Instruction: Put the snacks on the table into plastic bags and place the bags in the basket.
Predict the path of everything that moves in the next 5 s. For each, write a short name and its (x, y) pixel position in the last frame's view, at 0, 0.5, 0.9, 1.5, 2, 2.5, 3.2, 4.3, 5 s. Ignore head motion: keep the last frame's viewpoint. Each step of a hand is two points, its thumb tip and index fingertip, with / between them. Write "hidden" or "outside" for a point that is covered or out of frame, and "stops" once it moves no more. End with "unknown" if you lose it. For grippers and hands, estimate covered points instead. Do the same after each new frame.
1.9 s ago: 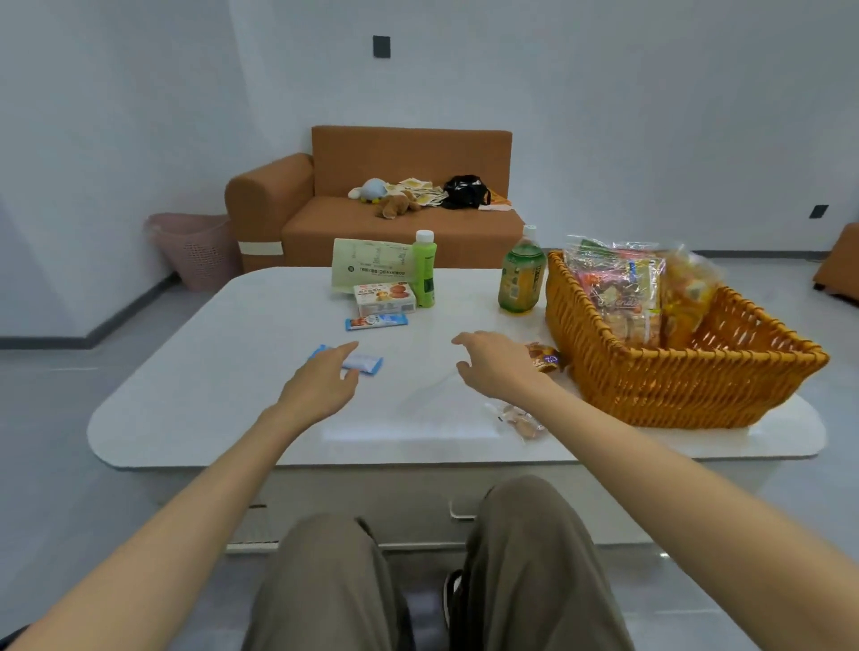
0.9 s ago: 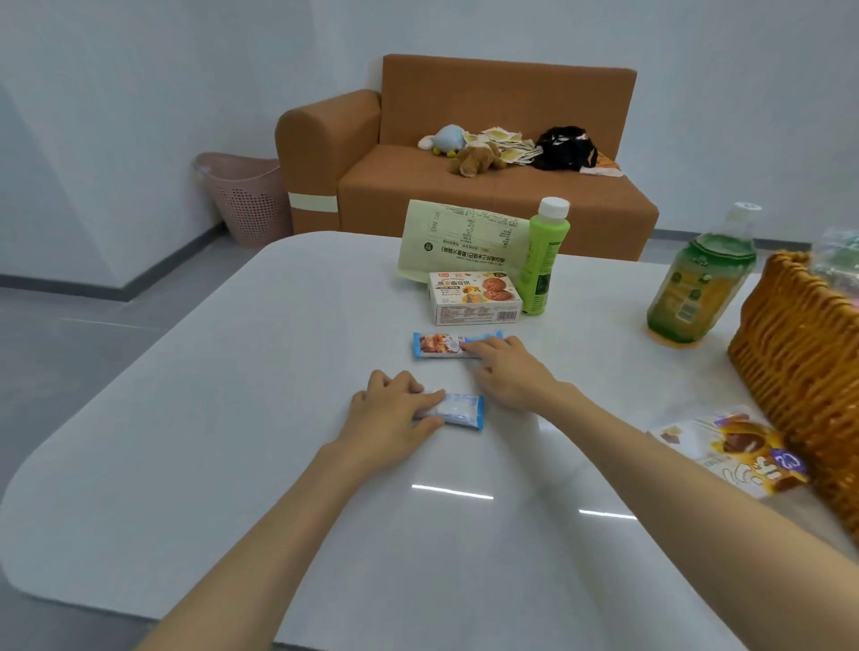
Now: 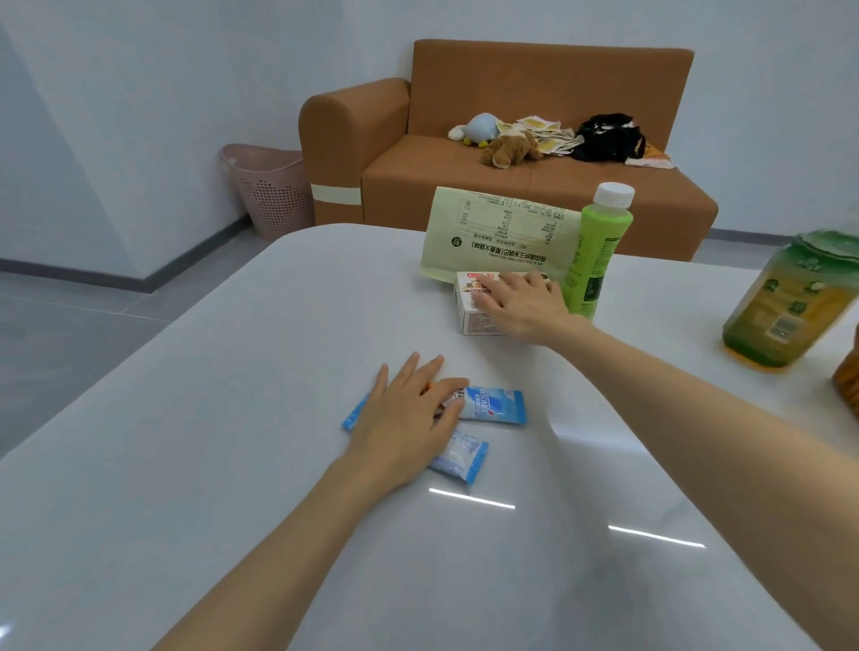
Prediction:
pale blue snack bar: (446, 452) (426, 490) (412, 519) (332, 527) stops
blue coconut picture snack bar: (476, 404) (453, 446) (414, 497) (370, 502) stops
white cookie box: (494, 302) (536, 380) (654, 563) outside outside outside hidden hidden hidden
C2 chocolate biscuit box: outside outside outside outside (770, 496) (628, 546) (633, 536) (648, 547) (622, 557)
left hand: (457, 393)/(467, 369) (430, 447)/(432, 416) (384, 519)/(380, 476) outside/(605, 477) outside/(606, 474) outside/(544, 456) (609, 518)/(579, 474) outside/(611, 533) outside/(539, 489)
right hand: (477, 293)/(480, 272) (507, 381)/(505, 345) (597, 547)/(591, 470) (853, 562)/(831, 457) (834, 563)/(766, 445) outside/(649, 471) (795, 641)/(738, 599) (802, 617)/(779, 533) outside/(796, 540)

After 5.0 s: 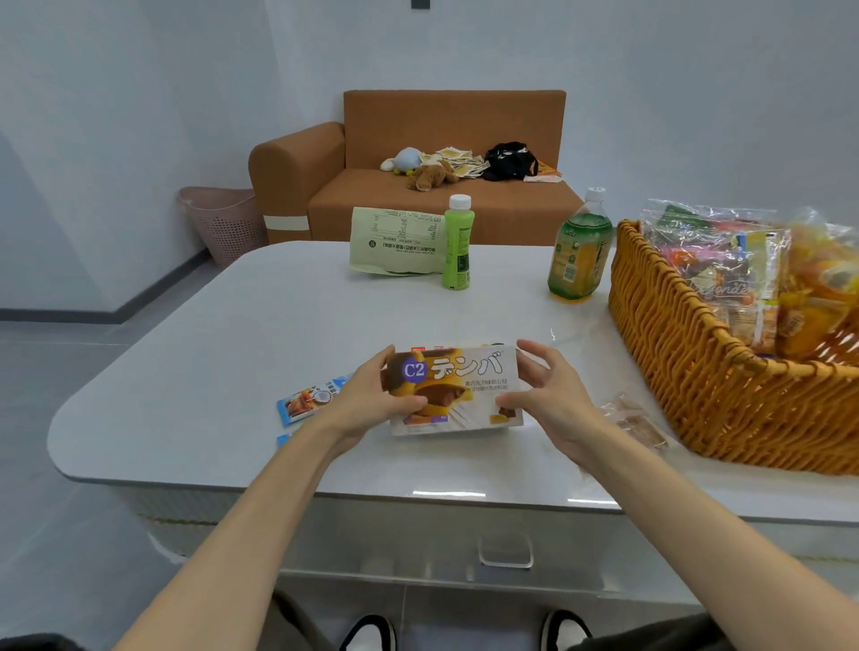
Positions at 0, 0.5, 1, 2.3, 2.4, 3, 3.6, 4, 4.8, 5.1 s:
white cookie box: (456, 430) (448, 370) (459, 365) outside (821, 269) (765, 290) (744, 285) (734, 302) (730, 299) (737, 310)
C2 chocolate biscuit box: (454, 387) (450, 418) (461, 415) (837, 319) (811, 332) (774, 343) (759, 338) (745, 346) (753, 342) (754, 347)
left hand: (425, 400)/(400, 349) (421, 448)/(391, 352) (427, 420)/(417, 356) (739, 267)/(706, 231) (737, 275)/(701, 241) (699, 291)/(690, 252) (692, 293)/(693, 255) (694, 293)/(694, 256) (693, 289)/(691, 258) (713, 280)/(691, 252)
right hand: (493, 401)/(513, 348) (484, 436)/(500, 336) (491, 428)/(500, 365) (799, 322)/(800, 256) (778, 335)/(767, 273) (756, 335)/(708, 297) (732, 337)/(707, 284) (748, 359)/(689, 290) (744, 342)/(687, 284) (738, 367)/(692, 288)

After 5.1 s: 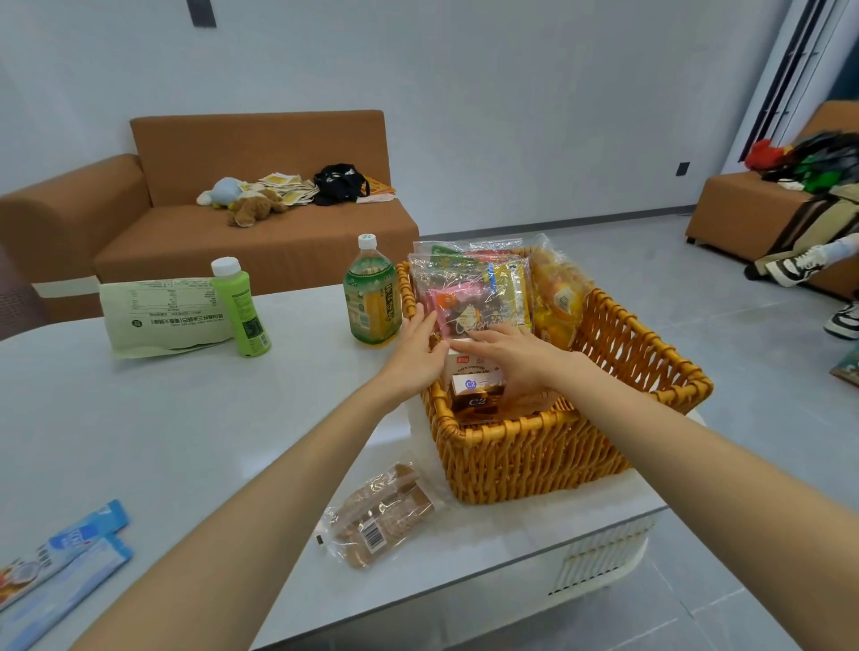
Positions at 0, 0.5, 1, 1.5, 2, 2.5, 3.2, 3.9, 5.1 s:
pale blue snack bar: (60, 591) (60, 591) (60, 591) (60, 591) (60, 591) (60, 591) (60, 591) (60, 591) (118, 557)
blue coconut picture snack bar: (54, 553) (54, 553) (54, 553) (54, 553) (54, 553) (54, 553) (54, 553) (54, 553) (113, 519)
white cookie box: (470, 362) (464, 347) (492, 417) stops
C2 chocolate biscuit box: (491, 393) (493, 388) (509, 377) (491, 388) (488, 385) (487, 385) (482, 378) (503, 374) (503, 374)
clear pack of round biscuits: (381, 514) (381, 514) (381, 514) (381, 514) (381, 514) (381, 514) (381, 514) (381, 514) (272, 520)
left hand: (449, 336)/(435, 305) (442, 336)/(428, 307) (446, 336)/(431, 305) (443, 338)/(431, 308) (446, 339)/(431, 308) (447, 340)/(431, 309) (445, 339)/(431, 307) (387, 335)/(383, 303) (62, 625)/(31, 545)
right hand: (496, 404)/(449, 334) (486, 385)/(463, 330) (494, 366)/(467, 347) (502, 414)/(455, 344) (505, 420)/(449, 344) (502, 417)/(445, 342) (522, 414)/(477, 341) (480, 355)/(464, 316) (262, 543)/(255, 503)

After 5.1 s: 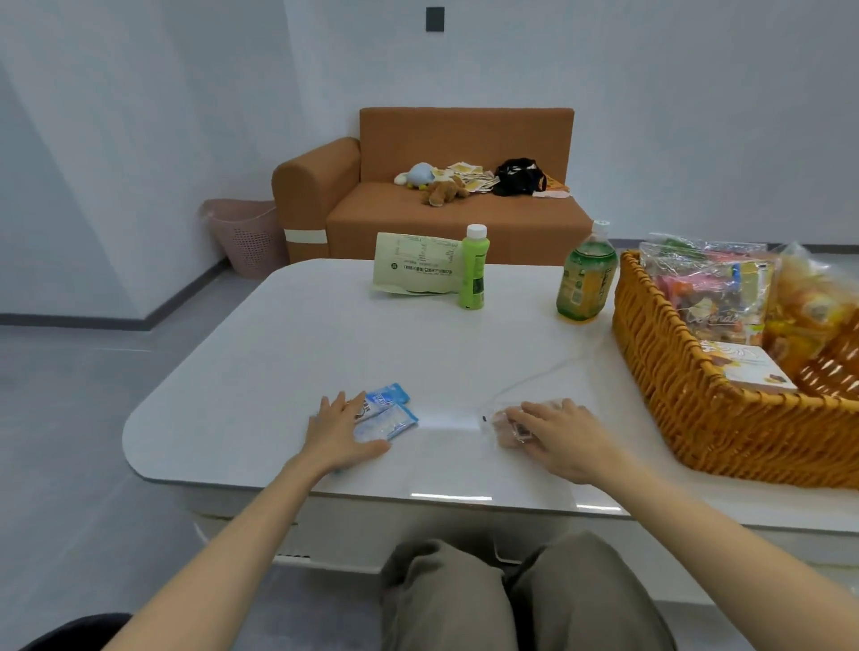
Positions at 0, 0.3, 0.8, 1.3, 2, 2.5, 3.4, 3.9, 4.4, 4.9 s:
pale blue snack bar: (376, 427) (389, 415) (409, 418) (406, 364) (469, 314) (514, 211) (728, 236) (711, 300) (731, 320) (787, 397)
blue coconut picture snack bar: (376, 400) (418, 422) (419, 444) (426, 375) (478, 349) (516, 291) (724, 316) (717, 367) (737, 384) (796, 456)
clear pack of round biscuits: (518, 425) (484, 404) (520, 401) (569, 370) (551, 335) (607, 241) outside (802, 382) (819, 384) (829, 352)
left hand: (398, 442)/(362, 393) (399, 428)/(385, 399) (428, 426)/(406, 414) (435, 348)/(403, 344) (490, 307)/(466, 295) (541, 196)/(510, 203) (763, 216)/(703, 233) (739, 287)/(687, 294) (765, 310)/(709, 310) (811, 395)/(762, 385)
right hand: (519, 437)/(507, 409) (489, 403)/(501, 413) (505, 393)/(522, 377) (566, 340)/(568, 347) (557, 318)/(572, 311) (611, 218)/(628, 212) outside (795, 359)/(800, 372) (821, 359)/(802, 354) (820, 382)/(817, 395)

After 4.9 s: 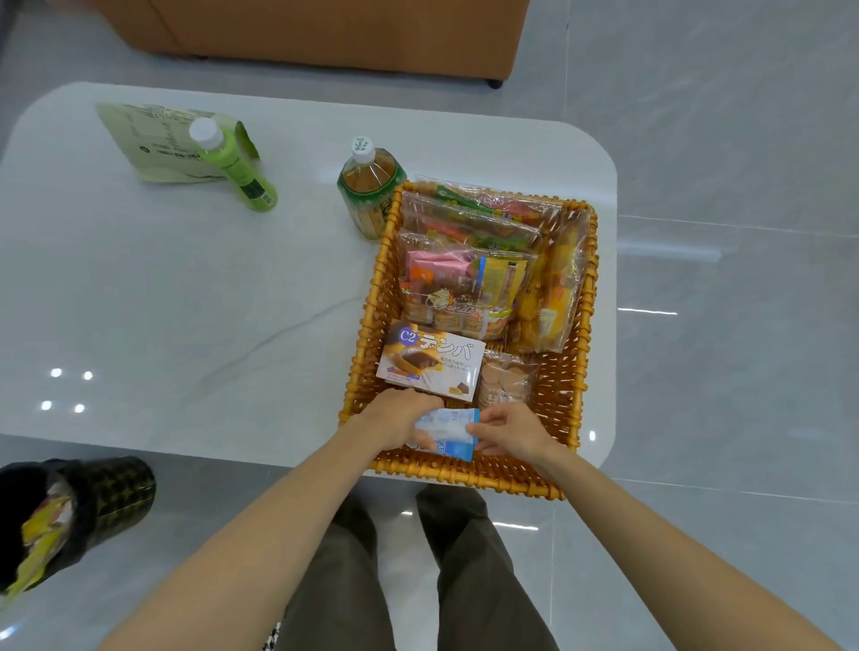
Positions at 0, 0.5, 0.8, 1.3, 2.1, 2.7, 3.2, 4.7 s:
pale blue snack bar: (443, 424) (445, 417) (440, 418) (435, 420) (427, 411) stops
blue coconut picture snack bar: (448, 448) (452, 441) (445, 440) (446, 442) (435, 432) (421, 431) stops
pale green snack pouch: (158, 141) (158, 141) (158, 141) (158, 141) (158, 141) (158, 141) (158, 141) (181, 150)
slim light green bottle: (235, 165) (235, 165) (235, 165) (235, 165) (235, 165) (235, 165) (235, 165) (270, 166)
left hand: (442, 440)/(442, 401) (419, 416)/(427, 392) (413, 423)/(430, 389) (414, 425)/(422, 388) (420, 425)/(421, 407) (405, 388)/(416, 366) (159, 280)/(178, 255) (151, 140)/(177, 125)
right hand: (465, 424)/(471, 423) (480, 420)/(487, 414) (475, 428)/(476, 422) (459, 429)/(461, 419) (463, 424)/(458, 410) (482, 398)/(473, 389) (325, 271)/(303, 256) (240, 136)/(244, 116)

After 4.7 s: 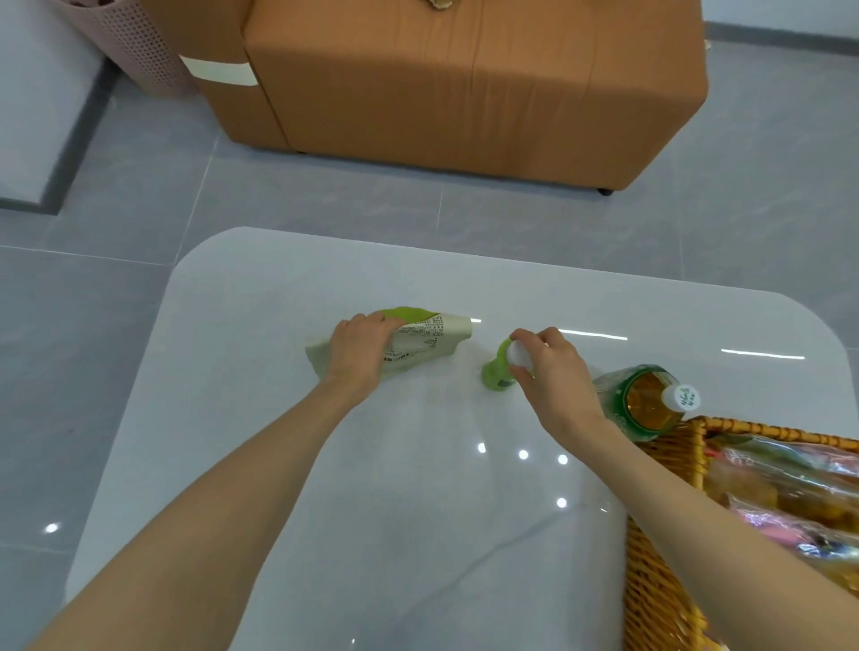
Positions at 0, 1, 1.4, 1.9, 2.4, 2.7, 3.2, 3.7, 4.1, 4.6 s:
white cookie box: hidden hidden hidden hidden hidden hidden hidden (748, 647) outside outside
C2 chocolate biscuit box: (688, 602) (688, 602) (690, 602) (692, 601) (695, 600) (656, 579) (646, 598) (658, 643) outside outside
pale green snack pouch: (400, 341) outside outside outside outside outside outside outside outside outside
left hand: (377, 337)/(401, 316) (519, 636)/(521, 609) outside outside outside/(759, 610) (738, 632)/(715, 566) outside/(707, 572) outside/(711, 618) outside outside
right hand: (517, 362)/(514, 333) (559, 630)/(536, 593) outside outside outside outside outside outside outside outside/(743, 643)

